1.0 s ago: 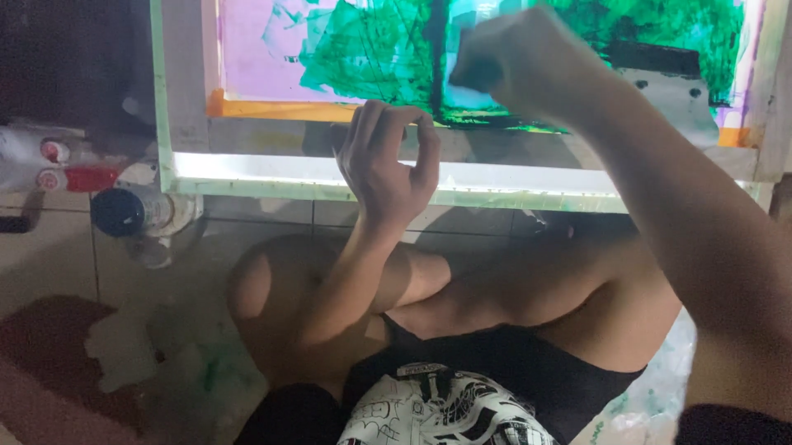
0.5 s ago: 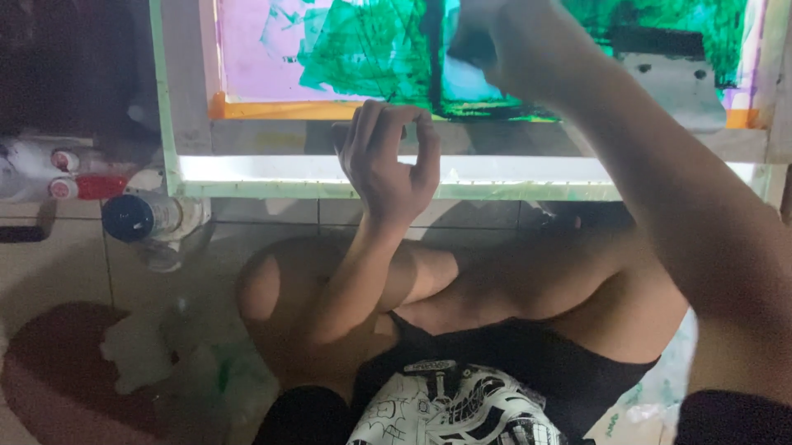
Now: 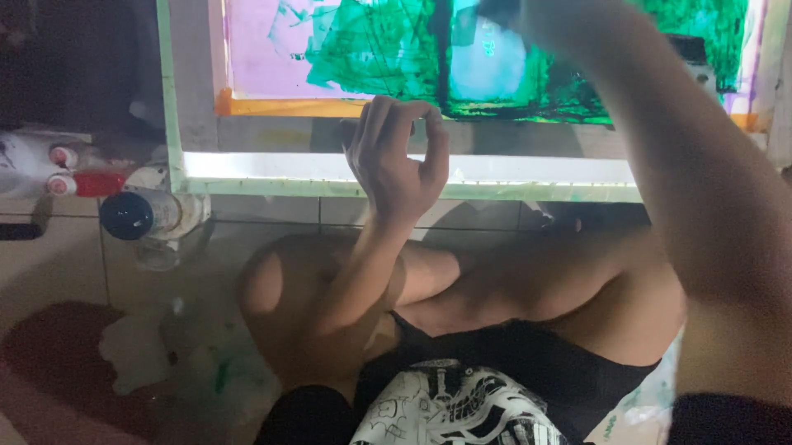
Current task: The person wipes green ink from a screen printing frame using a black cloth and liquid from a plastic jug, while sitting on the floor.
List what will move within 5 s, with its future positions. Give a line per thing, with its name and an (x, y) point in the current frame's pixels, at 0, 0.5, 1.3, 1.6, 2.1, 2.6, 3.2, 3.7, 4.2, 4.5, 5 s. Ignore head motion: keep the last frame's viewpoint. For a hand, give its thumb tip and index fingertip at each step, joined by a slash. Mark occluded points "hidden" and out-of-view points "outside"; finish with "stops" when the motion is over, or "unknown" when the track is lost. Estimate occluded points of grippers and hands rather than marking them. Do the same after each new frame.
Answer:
black cloth: (497, 11) (492, 17) (509, 39) (514, 52) (519, 21) (509, 52) (482, 56) (478, 43) (475, 29) (486, 29) outside
left hand: (430, 114)/(434, 119) (435, 116)/(434, 122) (430, 116)/(433, 121) (432, 113)/(437, 120) (435, 117)/(436, 124) (443, 117)/(448, 122) (459, 88)/(466, 99) (453, 95)/(453, 104) (446, 99)/(450, 107) stops
right hand: (506, 79)/(483, 77) (501, 56)/(494, 43) (518, 30)/(527, 30) (513, 54)/(519, 48) (516, 56)/(525, 51) (522, 46)/(529, 47) (489, 47)/(496, 37) (486, 51)/(493, 45) (475, 5)/(487, 14) (495, 23)/(498, 43) outside/(495, 5)

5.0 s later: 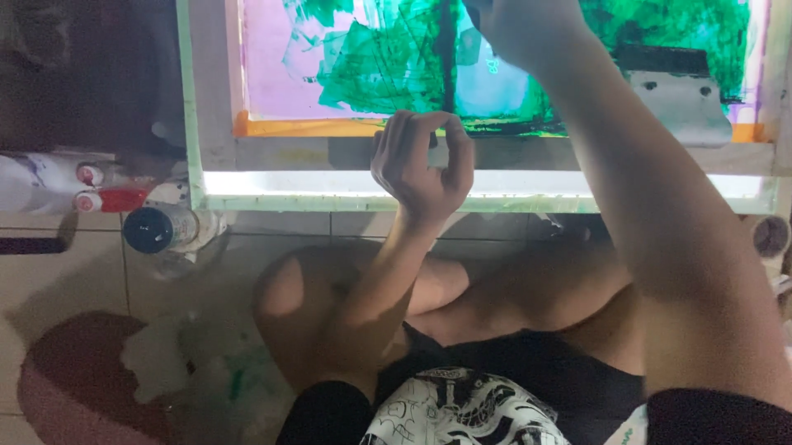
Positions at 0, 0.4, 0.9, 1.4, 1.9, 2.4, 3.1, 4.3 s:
black cloth: (475, 11) (504, 37) (514, 2) (496, 80) (507, 24) (507, 54) (504, 21) (494, 70)
right hand: (481, 4)/(500, 19) (507, 32)/(510, 44) (518, 16)/(532, 36) (504, 68)/(504, 77) (509, 32)/(521, 38) (519, 56)/(522, 60) (509, 53)/(515, 57) (520, 59)/(502, 47)

